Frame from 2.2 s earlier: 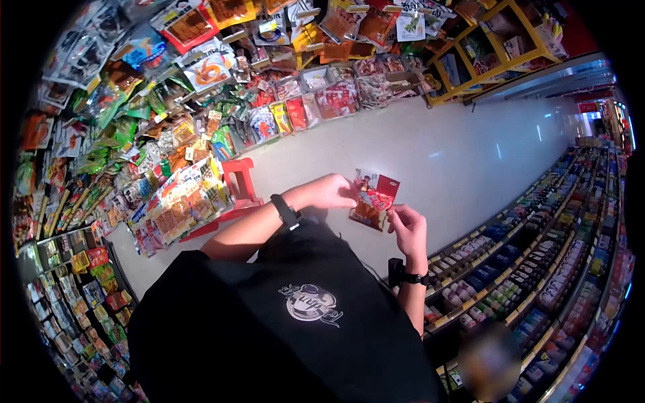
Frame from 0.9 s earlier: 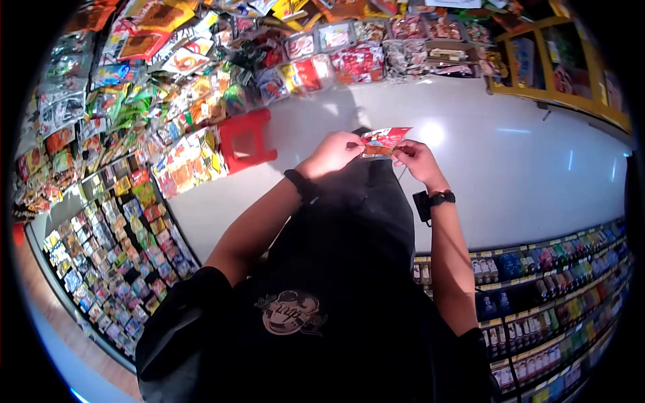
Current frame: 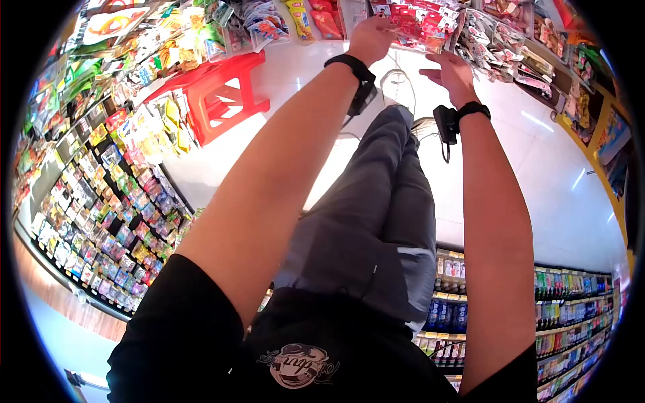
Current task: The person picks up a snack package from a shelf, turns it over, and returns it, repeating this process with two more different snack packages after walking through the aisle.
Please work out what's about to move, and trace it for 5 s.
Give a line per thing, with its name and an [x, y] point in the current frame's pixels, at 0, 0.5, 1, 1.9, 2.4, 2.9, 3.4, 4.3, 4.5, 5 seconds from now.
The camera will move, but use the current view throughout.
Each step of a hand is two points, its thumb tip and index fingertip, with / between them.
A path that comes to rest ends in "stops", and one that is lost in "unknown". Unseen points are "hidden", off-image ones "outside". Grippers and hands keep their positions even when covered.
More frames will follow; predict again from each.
left hand: [395, 33]/[390, 24] [324, 127]/[326, 122] [311, 214]/[315, 211] [310, 276]/[310, 266] [277, 276]/[278, 269] [296, 297]/[299, 293] [327, 300]/[331, 297] [286, 395]/[285, 393] outside outside
right hand: [437, 54]/[432, 53] [449, 160]/[447, 165] [429, 232]/[430, 229] [436, 288]/[434, 281] [449, 267]/[451, 257] [371, 289]/[377, 279] [402, 290]/[407, 282] outside unknown

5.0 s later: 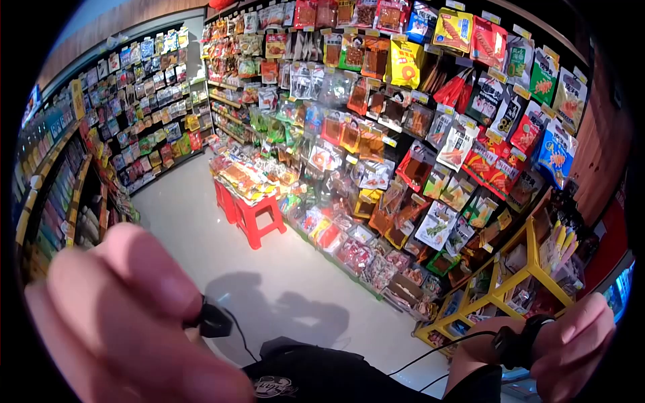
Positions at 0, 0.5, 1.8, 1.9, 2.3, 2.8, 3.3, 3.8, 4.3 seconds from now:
left hand: outside/[114, 402] outside/[169, 393] [246, 382]/[238, 377] [261, 355]/[252, 350] [266, 319]/[263, 312] [201, 261]/[195, 251] [118, 233]/[114, 227] [118, 240]/[113, 236] [95, 221]/[90, 216]

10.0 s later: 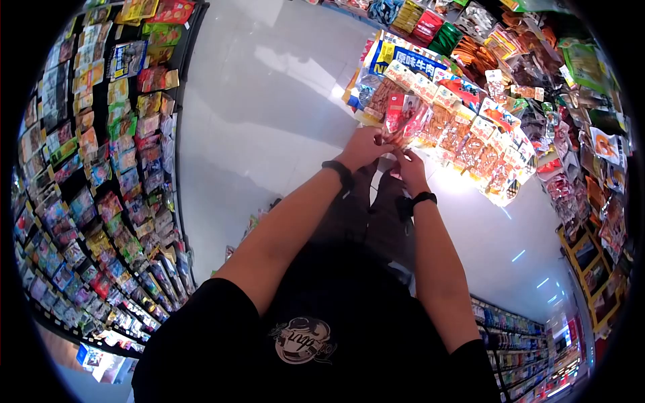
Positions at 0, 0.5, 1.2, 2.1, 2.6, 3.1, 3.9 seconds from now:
pair of red spicy-stick snack packets: [405, 121] [404, 178] [462, 295] [450, 348] [471, 346] [499, 346] [528, 336]
left hand: [394, 148]/[382, 142] [368, 202]/[375, 192] [447, 341]/[460, 324] [439, 380]/[452, 369] [472, 367]/[478, 357] [505, 361]/[507, 354] [527, 357]/[530, 351]
right hand: [397, 149]/[394, 154] [397, 209]/[398, 197] [436, 337]/[445, 325] [436, 378]/[439, 372] [462, 368]/[462, 365] [495, 366]/[494, 362] [524, 357]/[522, 354]

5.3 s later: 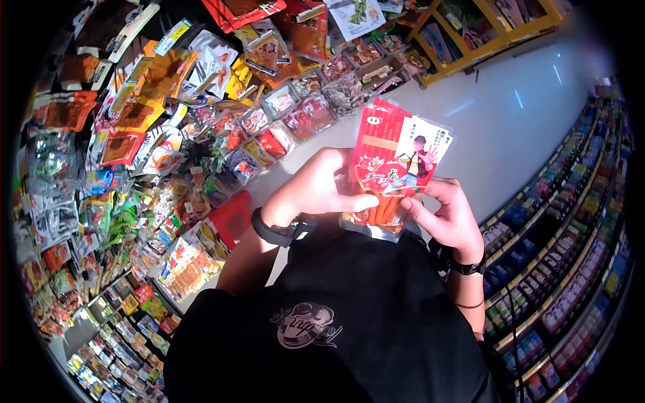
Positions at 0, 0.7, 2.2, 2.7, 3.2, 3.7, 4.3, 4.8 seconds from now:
pair of red spicy-stick snack packets: [394, 169] [485, 128] [529, 141] [533, 138] [539, 142] [544, 146] [546, 146] [556, 145]
left hand: [373, 205]/[384, 166] [474, 160]/[470, 135] [520, 173]/[518, 165] [522, 167]/[519, 157] [530, 170]/[522, 153] [530, 170]/[526, 158] [537, 174]/[531, 162] [549, 180]/[547, 161]
right hand: [406, 202]/[402, 192] [506, 141]/[496, 141] [541, 159]/[530, 151] [539, 161]/[534, 153] [541, 165]/[537, 156] [545, 171]/[543, 160] [547, 168]/[542, 157] [553, 181]/[548, 155]

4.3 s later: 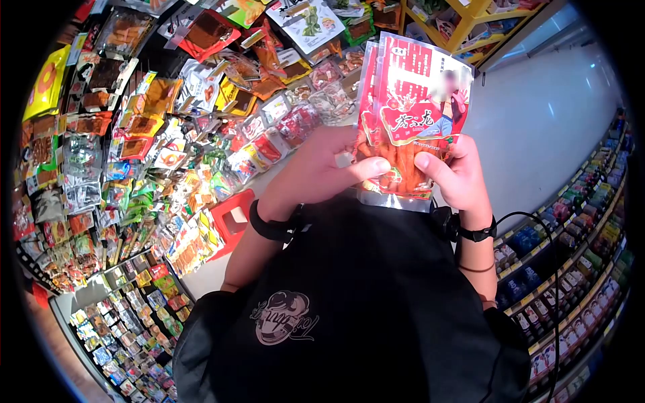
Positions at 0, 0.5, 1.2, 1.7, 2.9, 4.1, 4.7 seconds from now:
pair of red spicy-stick snack packets: [413, 123] [417, 115] [410, 109] [387, 109] [274, 163] [192, 184] [285, 264]
left hand: [384, 168]/[386, 151] [387, 173]/[390, 144] [385, 173]/[390, 143] [353, 165]/[363, 141] [268, 179]/[274, 173] [194, 214]/[197, 196] [276, 293]/[279, 273]
right hand: [417, 158]/[408, 143] [419, 177]/[410, 135] [417, 169]/[407, 122] [411, 159]/[399, 117] [279, 162]/[283, 163] [204, 205]/[201, 190] [297, 294]/[293, 273]

